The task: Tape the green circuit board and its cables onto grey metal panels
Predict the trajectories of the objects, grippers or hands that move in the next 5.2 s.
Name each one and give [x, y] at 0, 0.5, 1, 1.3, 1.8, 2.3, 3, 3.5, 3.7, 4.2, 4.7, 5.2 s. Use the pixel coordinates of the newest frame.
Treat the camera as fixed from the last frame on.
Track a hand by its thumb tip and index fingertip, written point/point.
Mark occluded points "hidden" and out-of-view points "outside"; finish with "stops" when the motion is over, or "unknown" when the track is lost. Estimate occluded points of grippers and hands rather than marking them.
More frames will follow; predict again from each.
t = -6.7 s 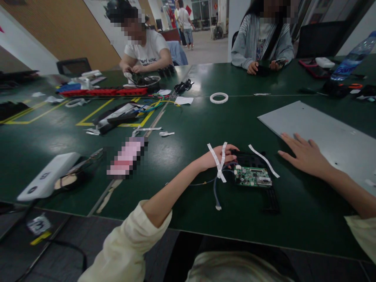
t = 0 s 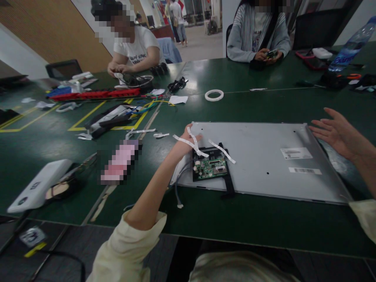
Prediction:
grey metal panel: [258, 158] [258, 158] [257, 157] [257, 157] [257, 157] [257, 157] [257, 157] [257, 157] [257, 157] [251, 159] stops
green circuit board in black bracket with cables: [210, 168] [210, 169] [210, 170] [211, 170] [219, 165] [223, 164] [228, 156] [229, 153] [232, 153] stops
white tape strip: [223, 150] [223, 151] [223, 152] [224, 153] [233, 152] [238, 151] [241, 144] [242, 141] [245, 141] stops
white tape strip: [194, 139] [192, 147] [190, 156] [189, 174] [205, 183] [214, 197] stops
white tape strip: [190, 144] [186, 151] [179, 161] [182, 170] [190, 170] [196, 169] [203, 169] [195, 165] [197, 165] [199, 165] stops
right hand: [320, 123]/[325, 109] [316, 123]/[322, 108] [296, 134]/[305, 116] [294, 136]/[302, 117] [292, 137]/[299, 118] [291, 140]/[295, 119] [290, 140]/[292, 121] [288, 140]/[291, 122] [286, 143]/[286, 124] [282, 149]/[278, 132] [282, 148]/[278, 133] [264, 162]/[254, 147]

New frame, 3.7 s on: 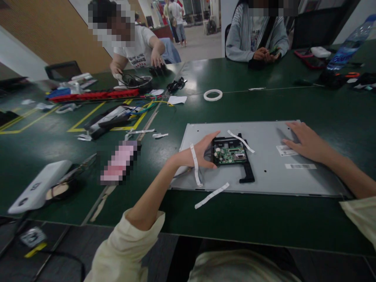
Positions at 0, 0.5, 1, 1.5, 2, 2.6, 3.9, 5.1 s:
left hand: [216, 168]/[221, 131] [218, 168]/[223, 133] [218, 168]/[224, 133] [218, 166]/[226, 135] [219, 166]/[225, 136] stops
right hand: [284, 142]/[284, 124] [280, 148]/[276, 131] [280, 147]/[276, 132] [262, 161]/[252, 146] [261, 163]/[251, 153] [269, 168]/[254, 157] [236, 142]/[230, 136] [221, 201]/[221, 200]

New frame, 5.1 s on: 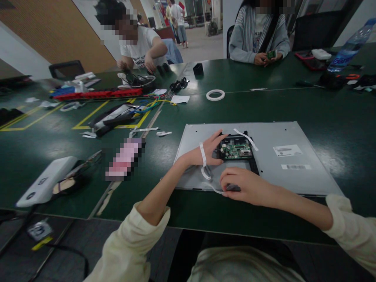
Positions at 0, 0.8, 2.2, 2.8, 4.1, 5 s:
white tape strip: [216, 190] [245, 159] [250, 161] stops
white tape strip: [204, 161] [212, 166] [228, 176] [236, 180] [226, 176] [225, 173]
left hand: [221, 163]/[229, 135] [238, 160]/[235, 163] [243, 163]/[239, 167] [243, 165]/[238, 168] [235, 163]/[230, 167] [235, 162]/[230, 167]
right hand: [225, 194]/[225, 194] [252, 162]/[250, 162] [257, 163]/[258, 164] [259, 162]/[258, 161] [244, 202]/[231, 194] [238, 196]/[234, 195]

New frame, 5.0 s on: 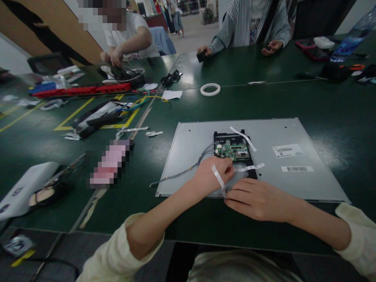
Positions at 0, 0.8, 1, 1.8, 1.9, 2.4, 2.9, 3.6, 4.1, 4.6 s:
white tape strip: [220, 180] [222, 183] [223, 183] [221, 183] [220, 183] [219, 182] [218, 183] [218, 180] [246, 143] [236, 145]
left hand: [232, 167]/[226, 172] [231, 169]/[226, 173] [232, 170]/[226, 173] [230, 171]/[226, 172] [230, 171]/[226, 173] [229, 171]/[224, 174] [229, 170]/[224, 174] [227, 171]/[223, 175] [213, 182]/[215, 182] [199, 159]/[196, 166]
right hand: [235, 208]/[231, 205] [247, 187]/[237, 183] [246, 177]/[239, 173] [244, 174]/[238, 168] [243, 177]/[238, 173] [244, 185]/[235, 181] [242, 182]/[237, 182] [244, 189]/[236, 189] [261, 154]/[256, 151] [257, 162]/[250, 159]

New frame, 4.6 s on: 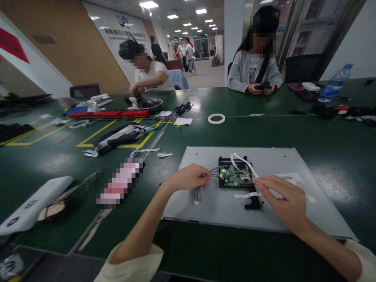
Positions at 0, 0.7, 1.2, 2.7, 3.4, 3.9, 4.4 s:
grey metal panel: [249, 185] [249, 185] [249, 185] [249, 185] [251, 188] [254, 187] [286, 179]
green circuit board in black bracket with cables: [236, 177] [236, 177] [236, 177] [236, 177] [236, 180] [239, 176] [261, 162]
white tape strip: [248, 163] [248, 163] [248, 163] [248, 163] [248, 165] [250, 163] [275, 154]
white tape strip: [248, 195] [248, 195] [248, 195] [248, 195] [256, 198] [259, 194] [279, 181]
white tape strip: [242, 170] [232, 183] [209, 173] [211, 179] [212, 185] [213, 179] [237, 157]
left hand: [208, 181]/[206, 188] [222, 173]/[223, 175] [208, 164]/[209, 166] [206, 163]/[206, 161] [212, 168]/[209, 170] [207, 161]/[204, 163] [207, 163]/[205, 166]
right hand: [261, 187]/[255, 184] [254, 201]/[244, 197] [214, 193]/[209, 190] [210, 213]/[211, 208] [223, 230]/[212, 211] [222, 223]/[213, 204] [239, 185]/[235, 172]

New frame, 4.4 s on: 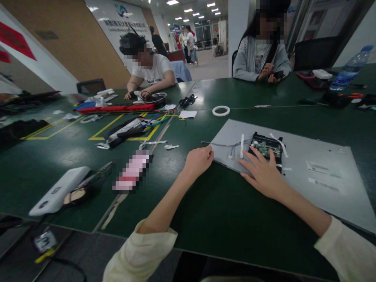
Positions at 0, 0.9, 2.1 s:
grey metal panel: [291, 167] [339, 151] hidden
green circuit board in black bracket with cables: [266, 151] [342, 145] hidden
white tape strip: [242, 146] [311, 133] hidden
right hand: [244, 173]/[239, 161] [299, 146]/[301, 140] unknown

